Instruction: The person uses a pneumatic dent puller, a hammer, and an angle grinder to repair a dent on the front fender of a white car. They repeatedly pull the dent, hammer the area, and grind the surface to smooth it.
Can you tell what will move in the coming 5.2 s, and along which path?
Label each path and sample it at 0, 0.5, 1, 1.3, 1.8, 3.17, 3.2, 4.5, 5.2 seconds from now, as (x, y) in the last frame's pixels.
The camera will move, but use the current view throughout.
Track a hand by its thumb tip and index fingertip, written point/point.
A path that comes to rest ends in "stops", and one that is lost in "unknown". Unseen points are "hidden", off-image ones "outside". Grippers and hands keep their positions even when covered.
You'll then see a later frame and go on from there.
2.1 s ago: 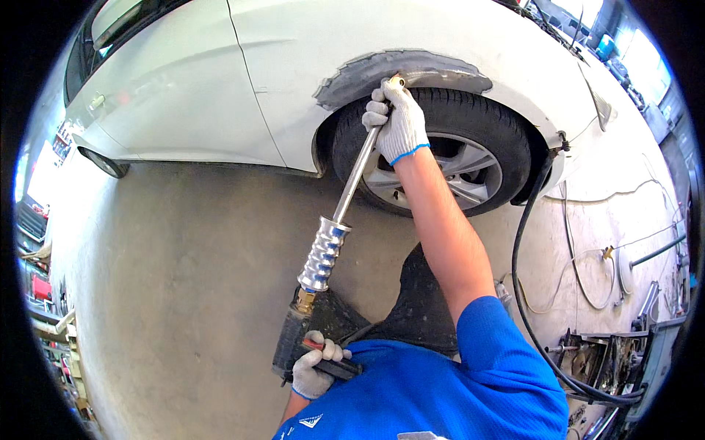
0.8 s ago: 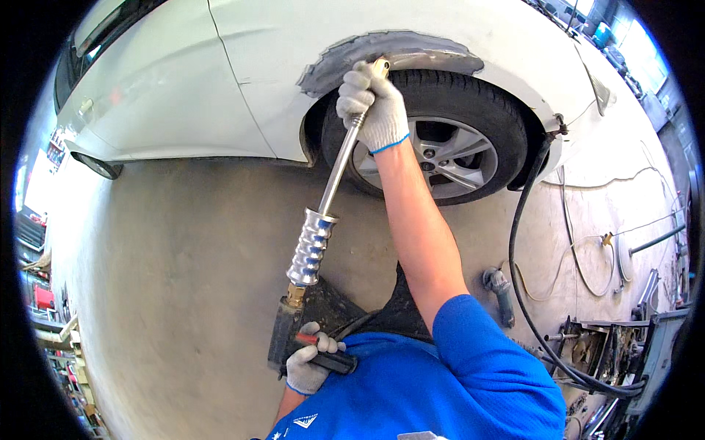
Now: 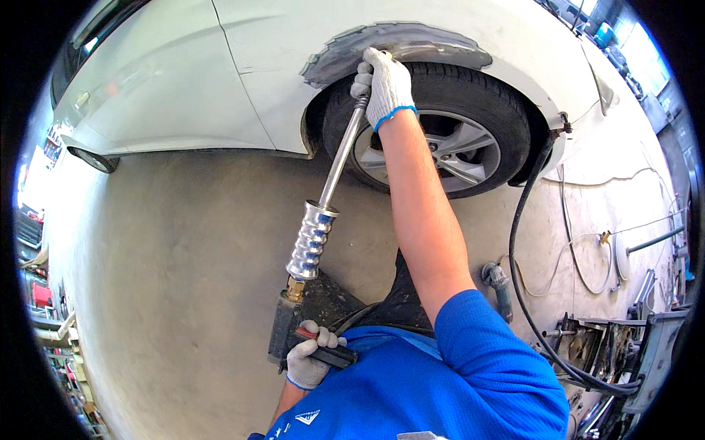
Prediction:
slide hammer dent puller: (317, 218) (320, 216) (318, 217) (320, 217) (322, 218) (325, 211) stops
left hand: (312, 344)/(311, 329) (312, 345)/(312, 324) (312, 344)/(314, 316) (314, 347)/(315, 323) (313, 344)/(315, 321) (315, 343)/(317, 312) (315, 342)/(318, 312) (316, 339)/(318, 323) (319, 342)/(319, 310)
right hand: (364, 50)/(370, 57) (368, 47)/(373, 53) (329, 110)/(332, 112) (318, 144)/(317, 151) (383, 43)/(376, 54) (334, 111)/(335, 109) (335, 107)/(336, 107) (390, 41)/(384, 50) (312, 171)/(314, 174)

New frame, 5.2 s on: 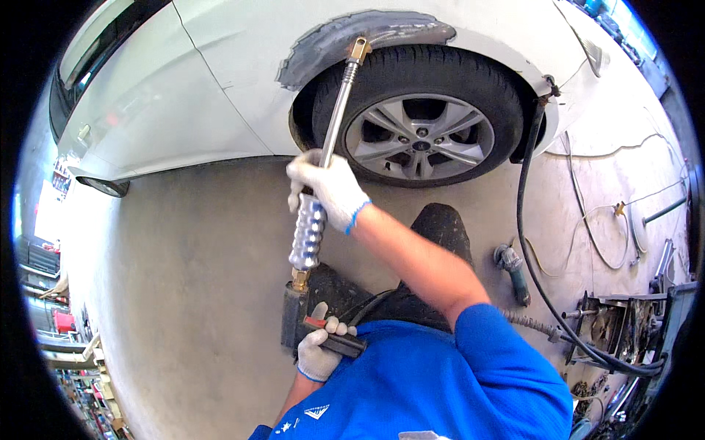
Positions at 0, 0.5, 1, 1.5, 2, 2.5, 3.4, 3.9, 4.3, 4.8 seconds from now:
left hand: (321, 335)/(320, 304) (321, 335)/(321, 312) (319, 334)/(320, 312) (322, 336)/(323, 316) (318, 335)/(319, 317) (318, 336)/(318, 311) (317, 336)/(318, 313) (317, 334)/(316, 313) stops
right hand: (292, 169)/(295, 172) (330, 110)/(326, 121) (352, 37)/(346, 55) (347, 39)/(342, 57) (341, 46)/(339, 60) (341, 58)/(328, 70) (335, 54)/(331, 63) (349, 47)/(344, 61) (323, 53)/(340, 68) (322, 53)/(336, 66)

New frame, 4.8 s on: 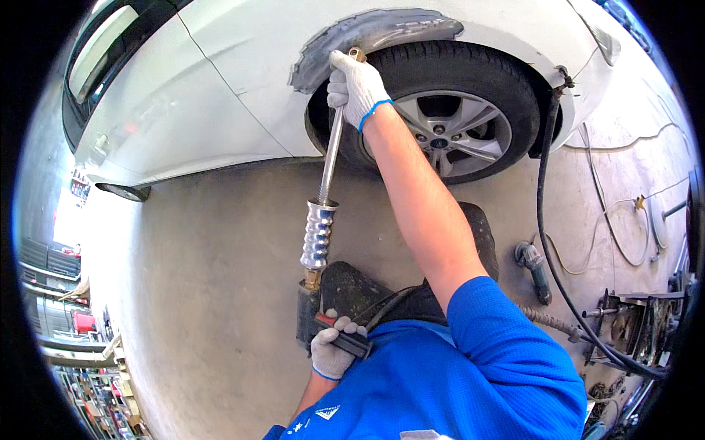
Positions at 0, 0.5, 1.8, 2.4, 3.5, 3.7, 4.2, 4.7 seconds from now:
right hand: (331, 54)/(346, 66) (310, 158)/(313, 161) (347, 60)/(358, 70) (343, 53)/(351, 63) (328, 80)/(329, 90) (298, 184)/(299, 186) (313, 125)/(314, 135) (342, 44)/(342, 55)

